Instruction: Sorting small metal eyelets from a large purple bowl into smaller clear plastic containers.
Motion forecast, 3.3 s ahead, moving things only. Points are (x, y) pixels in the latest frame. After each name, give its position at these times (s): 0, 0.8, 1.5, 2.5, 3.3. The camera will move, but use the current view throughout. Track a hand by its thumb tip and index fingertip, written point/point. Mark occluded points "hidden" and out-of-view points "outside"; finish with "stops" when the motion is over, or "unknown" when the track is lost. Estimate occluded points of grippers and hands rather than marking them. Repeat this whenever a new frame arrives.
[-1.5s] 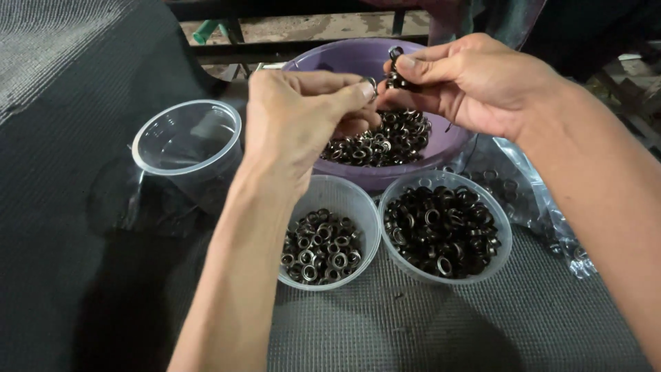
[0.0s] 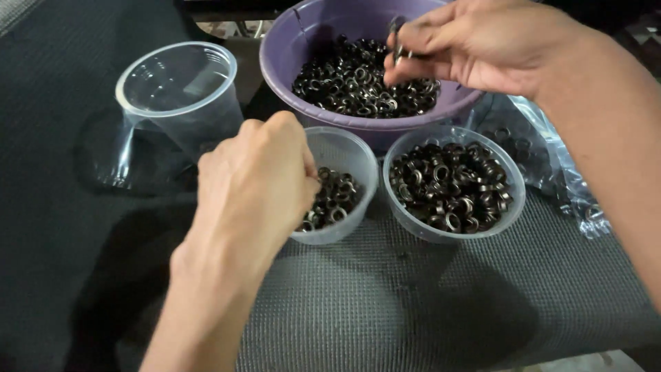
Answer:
single metal eyelet: hidden (297, 150) hidden (227, 164) hidden
small clear plastic bag: (126, 155) (126, 155) (126, 155) (126, 155) (172, 88)
left hand: (286, 181)/(306, 191) (287, 155)/(295, 166) (172, 84)/(205, 99) (183, 136)/(197, 149) (219, 90)/(206, 190)
right hand: (398, 38)/(391, 50) (351, 190)/(347, 182) (351, 206)/(360, 198) (285, 222)/(286, 243) (365, 85)/(362, 79)

